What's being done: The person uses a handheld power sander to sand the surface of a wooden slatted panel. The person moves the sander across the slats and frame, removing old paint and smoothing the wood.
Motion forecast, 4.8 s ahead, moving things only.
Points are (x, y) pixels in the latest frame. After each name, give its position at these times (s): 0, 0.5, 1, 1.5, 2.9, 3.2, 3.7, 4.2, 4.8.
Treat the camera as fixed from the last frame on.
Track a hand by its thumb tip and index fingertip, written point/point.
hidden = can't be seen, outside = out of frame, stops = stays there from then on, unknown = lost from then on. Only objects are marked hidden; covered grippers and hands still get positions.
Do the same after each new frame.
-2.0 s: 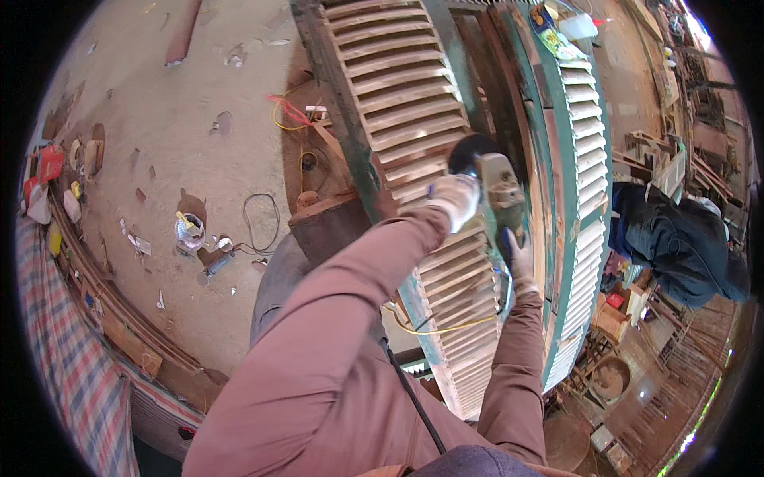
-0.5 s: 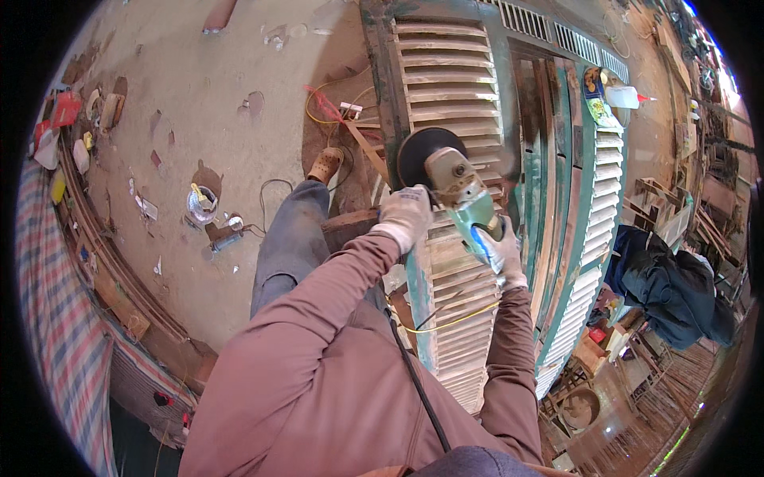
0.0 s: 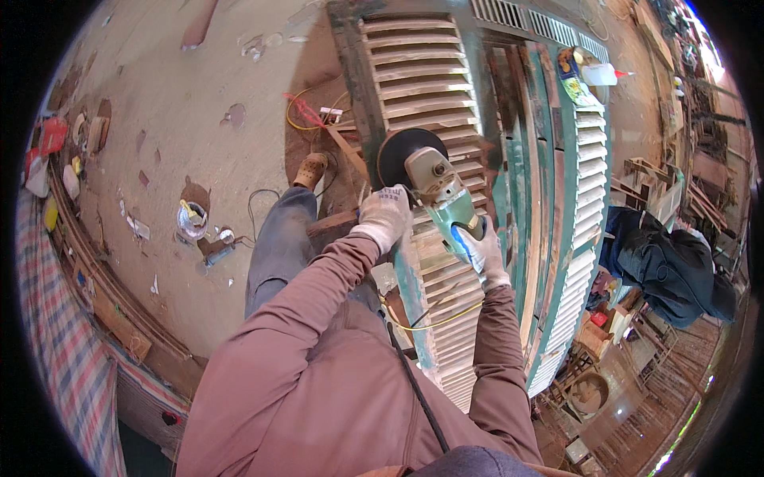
green handheld power sander: (437, 191) (517, 194) (458, 198) (488, 200) (434, 164) (498, 161) (441, 150) (438, 146) (514, 157)
left hand: (412, 207)/(402, 202) (491, 194)/(486, 192) (424, 215)/(418, 211) (455, 201)/(451, 199) (396, 172)/(393, 169) (466, 161)/(461, 159) (402, 163)/(395, 162) (399, 159)/(396, 161) (486, 156)/(481, 154)
right hand: (459, 230)/(476, 220) (519, 232)/(519, 230) (470, 241)/(488, 230) (492, 240)/(506, 234) (447, 214)/(471, 197) (501, 203)/(515, 200) (456, 196)/(477, 183) (454, 194)/(475, 182) (516, 197)/(523, 197)

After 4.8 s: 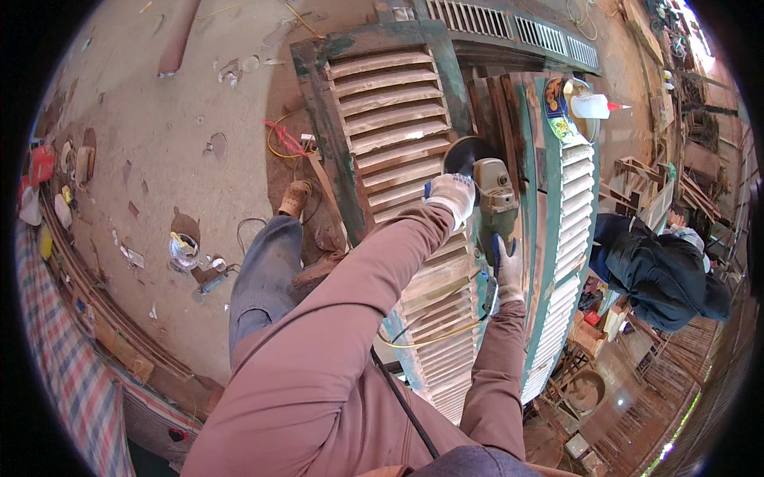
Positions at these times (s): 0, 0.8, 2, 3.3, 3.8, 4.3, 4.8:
green handheld power sander: (495, 196) (439, 169) (455, 149) (483, 126) (398, 86) (478, 103) (410, 93)
left hand: (466, 198)/(461, 194) (404, 191)/(396, 188) (420, 161)/(414, 159) (446, 131)/(443, 129) (363, 112)/(358, 113) (444, 109)/(442, 108) (372, 109)/(371, 111)
right hand: (496, 237)/(505, 232) (456, 215)/(476, 200) (471, 195)/(489, 186) (494, 173)/(506, 168) (430, 126)/(454, 116) (497, 149)/(505, 145) (443, 137)/(462, 129)

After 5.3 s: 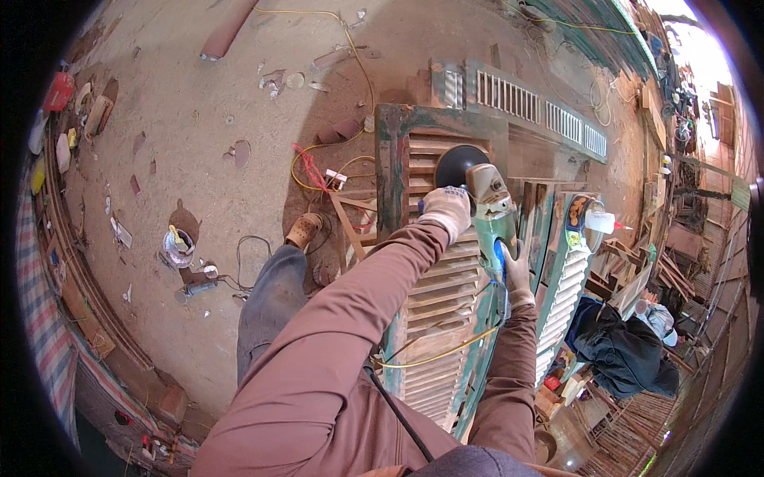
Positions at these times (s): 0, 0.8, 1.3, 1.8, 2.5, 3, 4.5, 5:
green handheld power sander: (491, 202) (449, 150) (510, 167) (454, 143) (510, 157) (503, 155) (456, 140) (502, 152)
left hand: (462, 210)/(457, 208) (414, 167)/(408, 165) (484, 166)/(482, 166) (426, 155)/(417, 154) (482, 156)/(477, 155) (475, 149)/(470, 146) (421, 153)/(411, 151) (476, 152)/(469, 151)
right hand: (500, 244)/(510, 238) (467, 192)/(484, 184) (519, 212)/(523, 208) (474, 186)/(492, 181) (511, 212)/(526, 198) (510, 218)/(511, 194) (471, 185)/(489, 180) (512, 196)/(519, 194)

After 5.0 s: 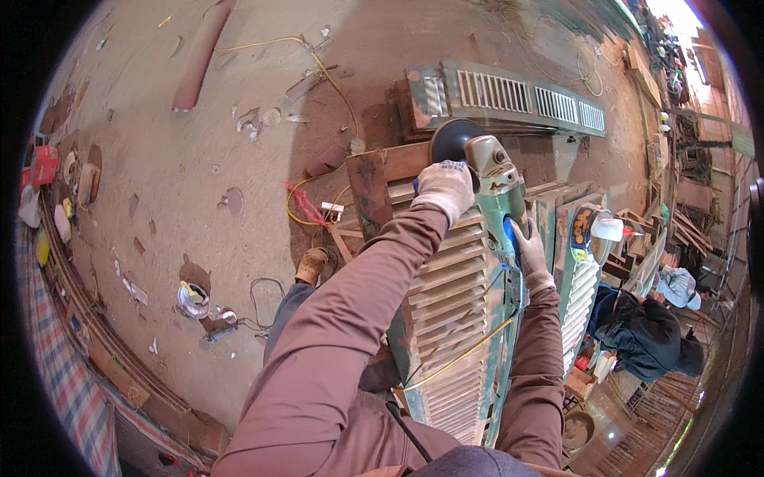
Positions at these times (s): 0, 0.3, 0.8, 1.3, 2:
green handheld power sander: (494, 178) (520, 191) (477, 183) (518, 186) (497, 319)
left hand: (465, 188)/(457, 185) (494, 194)/(488, 191) (448, 186)/(436, 183) (491, 179)/(482, 171) (481, 314)/(477, 305)
right hand: (510, 223)/(518, 216) (524, 240)/(527, 234) (485, 235)/(499, 229) (516, 228)/(523, 228) (484, 351)/(489, 348)

